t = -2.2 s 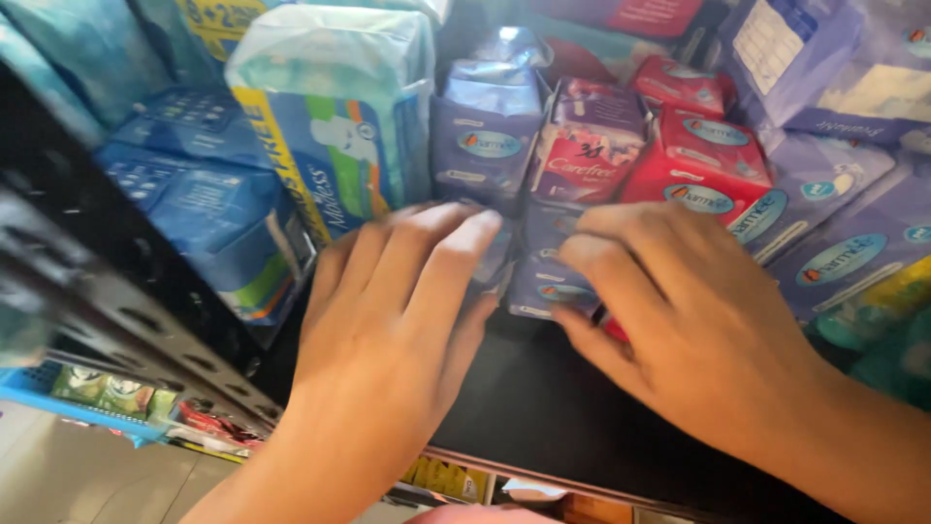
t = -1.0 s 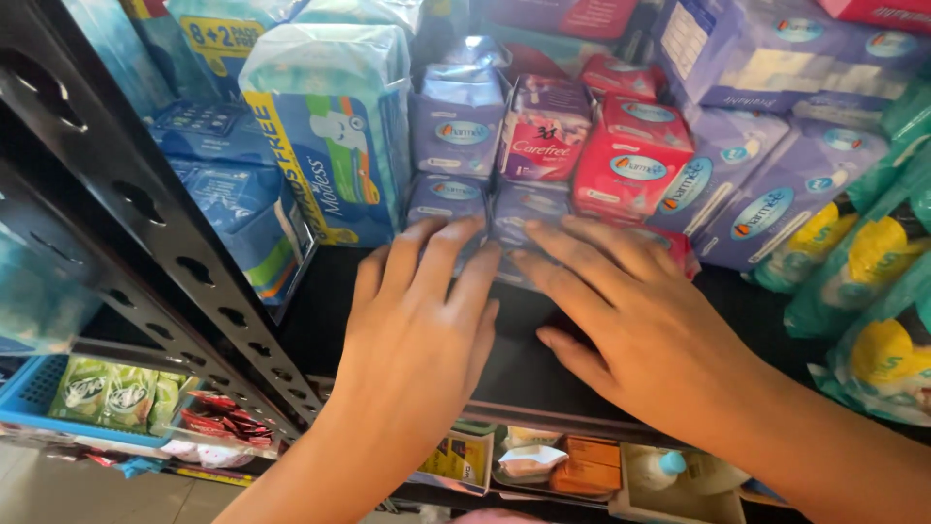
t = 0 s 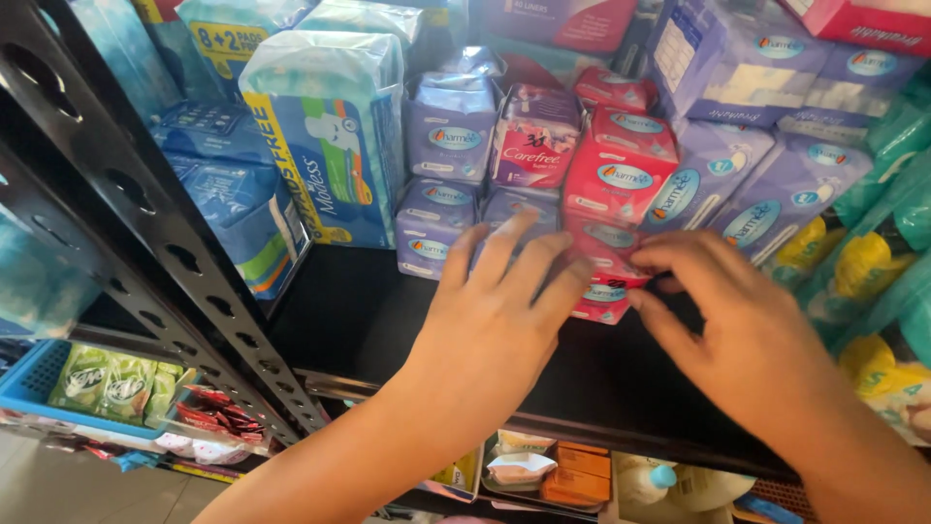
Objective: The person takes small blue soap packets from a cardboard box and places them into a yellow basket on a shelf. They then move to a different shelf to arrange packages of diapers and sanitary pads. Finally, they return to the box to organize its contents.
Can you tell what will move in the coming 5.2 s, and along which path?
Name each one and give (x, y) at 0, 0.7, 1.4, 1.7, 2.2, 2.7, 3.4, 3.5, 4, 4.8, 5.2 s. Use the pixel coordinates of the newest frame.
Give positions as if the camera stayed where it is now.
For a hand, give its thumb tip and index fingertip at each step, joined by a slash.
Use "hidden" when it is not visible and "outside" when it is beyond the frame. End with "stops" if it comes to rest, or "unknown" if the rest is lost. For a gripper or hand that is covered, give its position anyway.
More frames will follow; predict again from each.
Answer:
left hand: (552, 323)/(583, 264) (588, 318)/(623, 230) (579, 322)/(600, 262) (633, 346)/(667, 275) (672, 361)/(730, 279) (681, 377)/(736, 305) (675, 412)/(716, 346) (667, 415)/(704, 351) (655, 414)/(695, 349) (657, 426)/(699, 360) (643, 422)/(690, 353)
right hand: (636, 307)/(644, 261) (645, 299)/(678, 219) (647, 313)/(689, 232) (747, 314)/(801, 277) (748, 330)/(843, 287) (732, 333)/(820, 303) (699, 348)/(760, 312) (690, 351)/(743, 315) (683, 356)/(694, 326) (689, 368)/(701, 343) (702, 403)/(724, 383)

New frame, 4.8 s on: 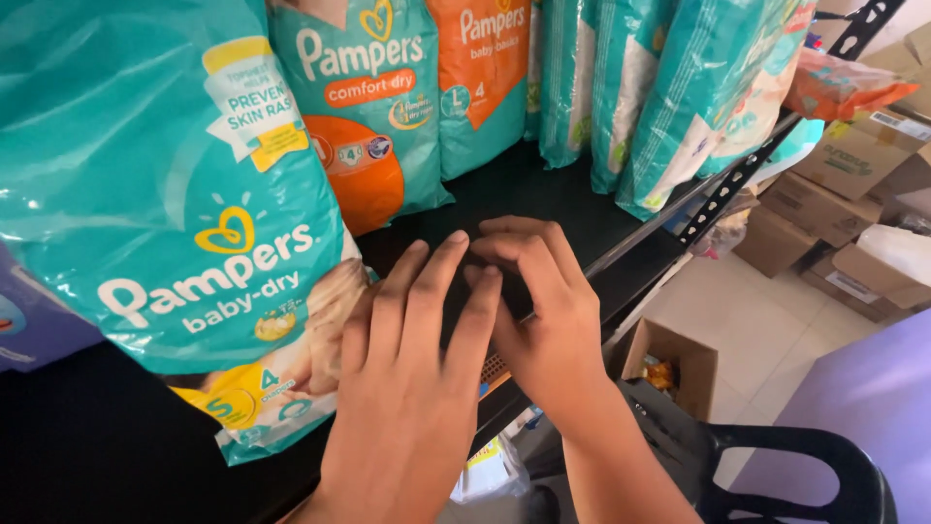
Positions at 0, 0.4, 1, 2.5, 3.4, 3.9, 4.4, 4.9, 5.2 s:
open brown cardboard box: (668, 371) (668, 371) (668, 371) (668, 371) (668, 371) (601, 321) (586, 323) (573, 328) (566, 337)
left hand: (471, 349)/(482, 270) (458, 353)/(471, 268) (455, 382)/(479, 311) (689, 229)/(714, 202) (619, 302)/(629, 292) (577, 335)/(578, 324) (565, 334)/(549, 322) (545, 350)/(534, 334) (528, 359)/(515, 357)
right hand: (483, 273)/(482, 248) (503, 302)/(512, 278) (487, 360)/(503, 331) (695, 234)/(722, 211) (640, 309)/(653, 296) (617, 356)/(637, 346) (609, 390)/(625, 375) (597, 380)/(625, 379) (600, 389)/(614, 397)

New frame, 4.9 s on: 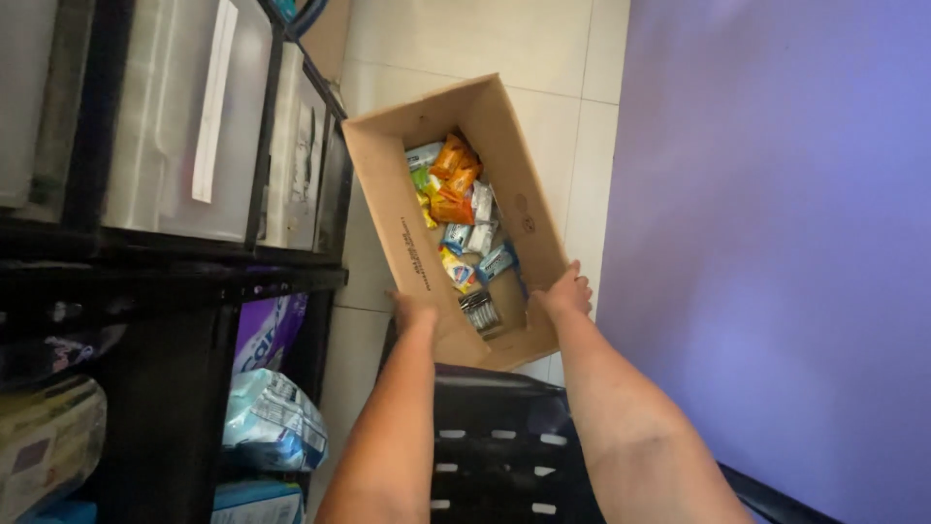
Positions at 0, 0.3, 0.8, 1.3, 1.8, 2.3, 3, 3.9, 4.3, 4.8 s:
open brown cardboard box: (458, 226) (459, 239) (458, 198) (528, 297) outside outside hidden hidden hidden outside
left hand: (431, 303)/(401, 284) (420, 317)/(403, 320) (376, 263)/(367, 260) (348, 346)/(338, 322) outside unknown
right hand: (536, 294)/(582, 258) (548, 306)/(575, 296) (589, 246)/(600, 257) (761, 450)/(774, 442) unknown

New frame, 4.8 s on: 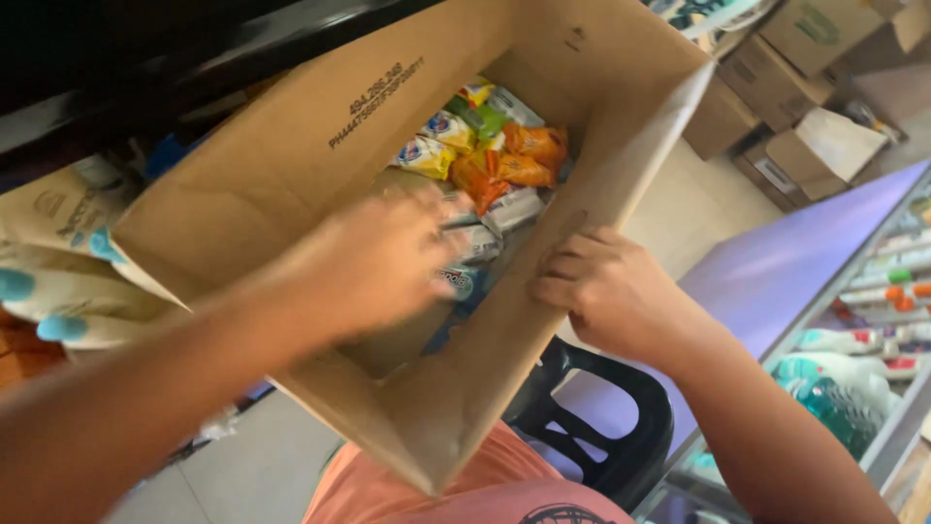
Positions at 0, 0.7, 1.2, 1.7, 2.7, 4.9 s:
open brown cardboard box: (429, 226) (475, 236) (473, 242) (473, 242) (473, 242) hidden
left hand: (440, 290)/(459, 233) (463, 333)/(468, 303) (466, 296)/(477, 265) (476, 299)/(484, 268) (435, 322)/(435, 311) (477, 283)/(479, 248)
right hand: (578, 313)/(538, 292) (620, 323)/(550, 245) (557, 241)/(543, 170) (550, 224)/(566, 173) (564, 238)/(570, 187) unknown

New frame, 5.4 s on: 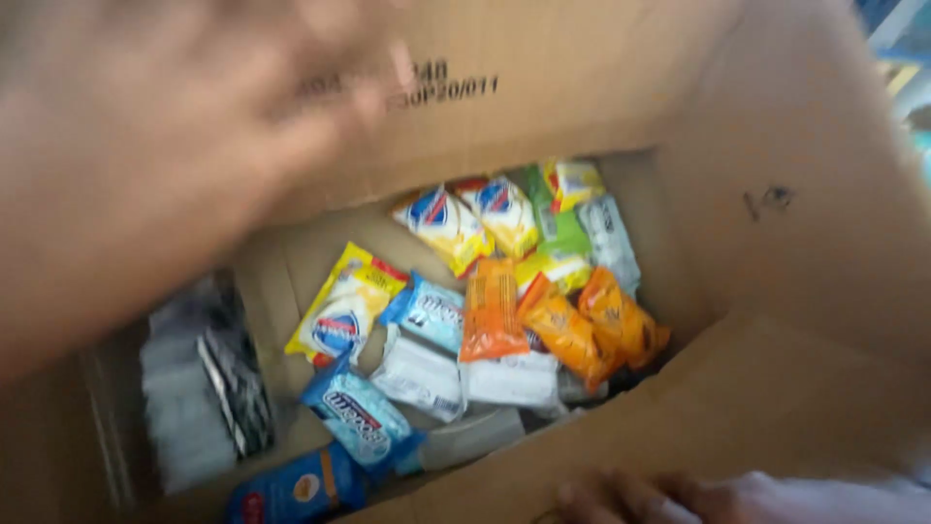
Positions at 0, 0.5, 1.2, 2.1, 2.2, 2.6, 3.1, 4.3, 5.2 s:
open brown cardboard box: (451, 291) (429, 321) (456, 94) (423, 269) (412, 276) (405, 245) stops
left hand: (290, 180)/(382, 96) (287, 129)/(344, 26) outside (368, 93)/(448, 57) (383, 117)/(443, 79) (391, 184)/(402, 168) (400, 261)/(411, 248) (319, 326)/(337, 297) (320, 331)/(328, 302)
right hand: (768, 496)/(710, 475) (615, 511)/outside (657, 380)/(614, 362) (528, 476)/(518, 425) (497, 427)/(468, 367) (471, 293)/(467, 262) (476, 318)/(463, 288) (481, 309)/(454, 280) (465, 312)/(439, 286)

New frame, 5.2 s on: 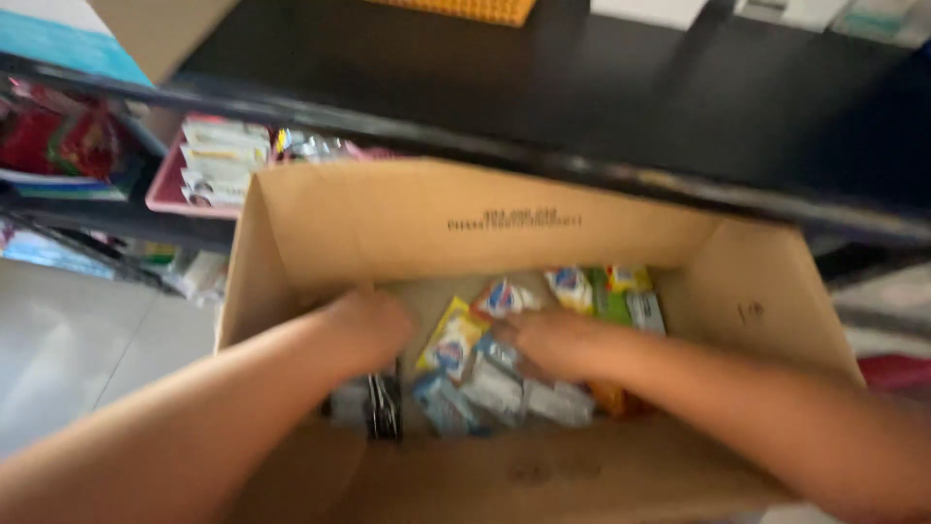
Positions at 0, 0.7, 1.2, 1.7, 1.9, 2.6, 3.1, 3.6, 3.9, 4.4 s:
yellow Safeguard soap packet: (452, 339) (452, 339) (452, 339) (452, 339) (452, 339) (442, 345) (446, 356) (487, 370) stops
left hand: (383, 358)/(392, 330) (370, 355)/(390, 324) (354, 336)/(365, 333) (350, 330)/(363, 323) (369, 340)/(380, 331) (408, 342)/(409, 334) (402, 354)/(408, 343) (544, 204)/(546, 173) (531, 60)/outside (527, 23)/outside
right hand: (524, 363)/(501, 332) (498, 366)/(480, 316) (499, 359)/(477, 312) (502, 362)/(475, 322) (502, 359)/(470, 317) (456, 356)/(431, 305) (468, 354)/(450, 328) (567, 177)/(575, 153) (612, 84)/outside (670, 70)/(685, 1)

